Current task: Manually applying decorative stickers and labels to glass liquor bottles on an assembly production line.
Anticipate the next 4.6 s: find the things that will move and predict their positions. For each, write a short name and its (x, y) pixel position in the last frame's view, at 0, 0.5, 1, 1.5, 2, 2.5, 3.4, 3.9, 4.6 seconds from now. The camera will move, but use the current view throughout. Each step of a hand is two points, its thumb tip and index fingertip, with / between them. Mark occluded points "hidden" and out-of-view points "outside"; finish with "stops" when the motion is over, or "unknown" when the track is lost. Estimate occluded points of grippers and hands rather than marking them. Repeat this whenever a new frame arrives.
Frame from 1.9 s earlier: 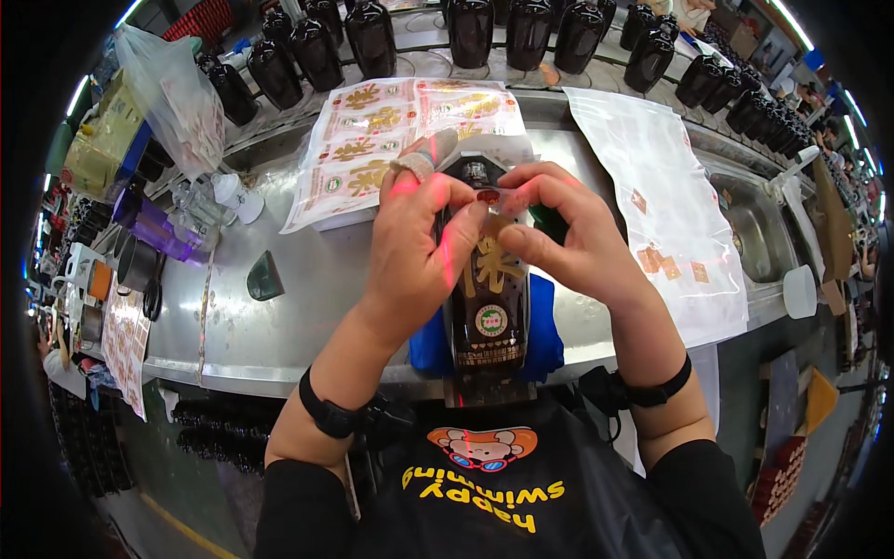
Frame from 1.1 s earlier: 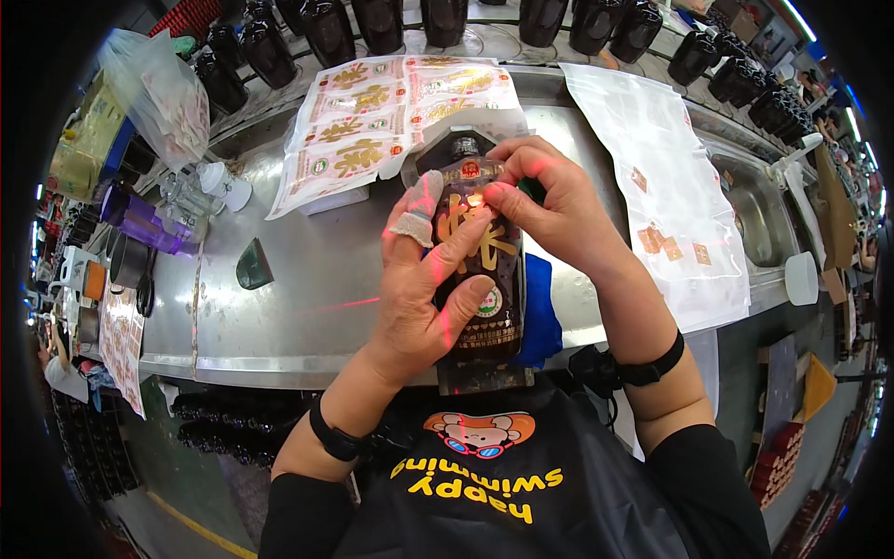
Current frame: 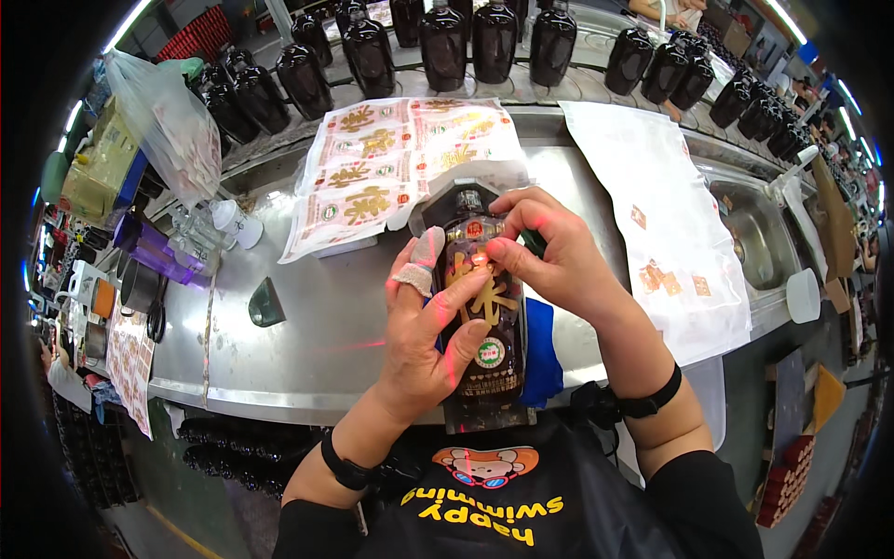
left hand: (490, 325)/(484, 273) (445, 254)/(441, 224) (444, 244)/(442, 221) (453, 237)/(461, 214) (464, 234)/(457, 227) (449, 253)/(443, 244) (457, 256)/(437, 236) (450, 237)/(444, 219) (453, 229)/(445, 231)
right hand: (491, 249)/(506, 244) (512, 233)/(512, 207) (503, 282)/(499, 234) (502, 247)/(496, 214) (496, 246)/(506, 233) (495, 237)/(508, 230) (497, 305)/(485, 253) (503, 253)/(503, 216) (501, 229)/(510, 227)

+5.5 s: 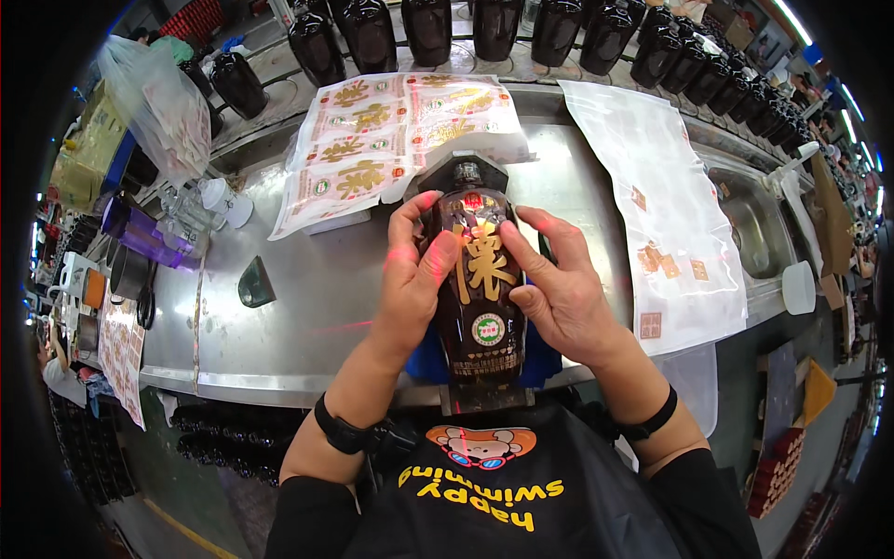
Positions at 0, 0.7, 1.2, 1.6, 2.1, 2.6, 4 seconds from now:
left hand: (449, 236)/(440, 196) (479, 354)/(419, 240) (463, 331)/(422, 236) (456, 275)/(431, 226) (447, 237)/(443, 209) (462, 207)/(474, 179) (455, 223)/(447, 187)
right hand: (501, 294)/(502, 230) (511, 337)/(530, 256) (508, 344)/(527, 253) (502, 332)/(503, 264) (514, 275)/(513, 217) (533, 205)/(521, 193) (503, 221)/(508, 228)

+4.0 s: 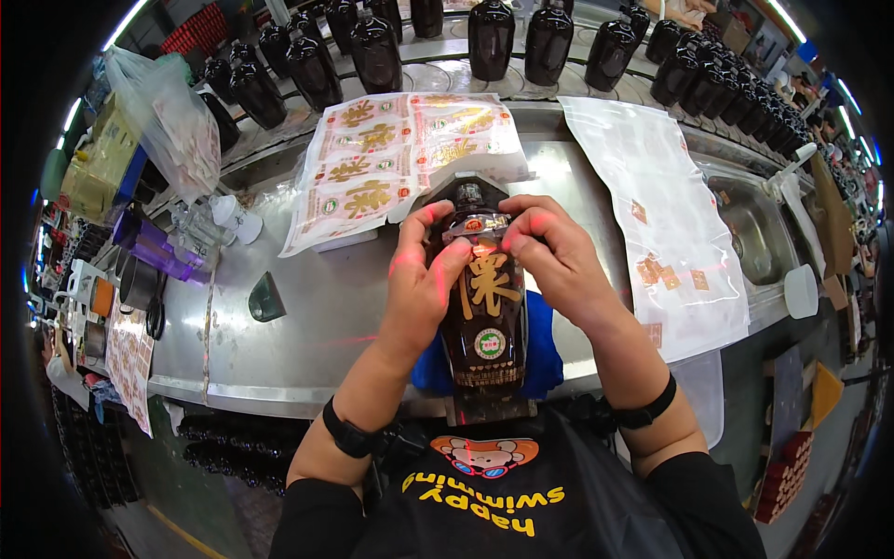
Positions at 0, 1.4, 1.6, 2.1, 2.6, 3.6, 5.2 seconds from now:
green plastic squeegee: hidden (505, 241) (523, 239) (551, 227) (547, 214) (561, 202) (515, 211)
left hand: (459, 241)/(451, 206) (451, 232)/(436, 204) (451, 232)/(429, 201) (448, 241)/(445, 200) (440, 228)/(444, 211) (423, 242)/(417, 210) (443, 223)/(438, 181)
right hand: (505, 239)/(510, 245) (504, 221)/(501, 198) (515, 217)/(516, 201) (538, 213)/(541, 198) (534, 197)/(524, 185) (556, 195)/(537, 167) (510, 205)/(507, 181)

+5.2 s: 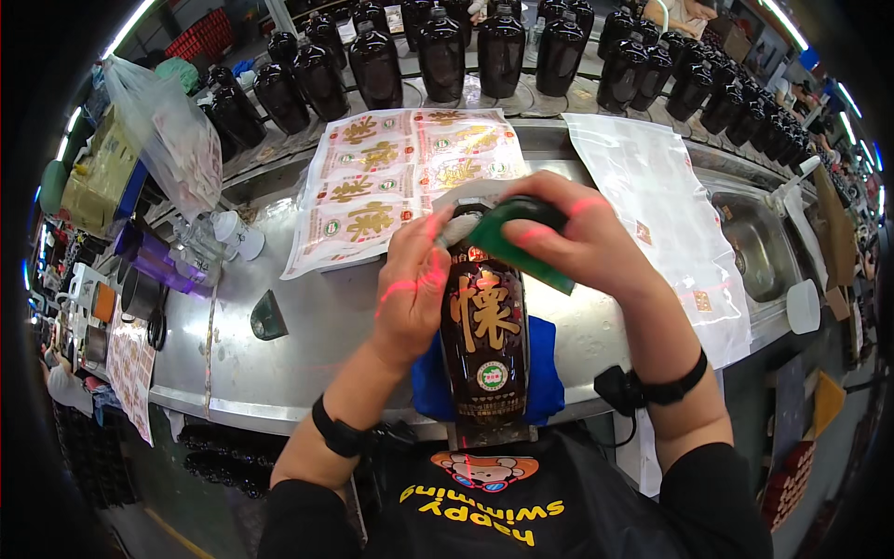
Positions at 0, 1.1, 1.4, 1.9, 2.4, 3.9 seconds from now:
green plastic squeegee: (520, 240) (517, 228) (491, 267) (527, 360) (555, 318) hidden
gold character decal: (486, 312) (497, 311) (497, 309) (501, 289) (494, 289) (488, 295)
left hand: (447, 251)/(442, 206) (483, 320)/(453, 236) (456, 297)/(421, 229) (470, 325)/(427, 269) (459, 355)/(428, 297) (469, 353)/(441, 284)
right hand: (514, 234)/(512, 208) (500, 201)/(502, 188) (512, 280)/(497, 260) (557, 369)/(534, 361) (562, 331)/(555, 294) (507, 394)/(535, 289)

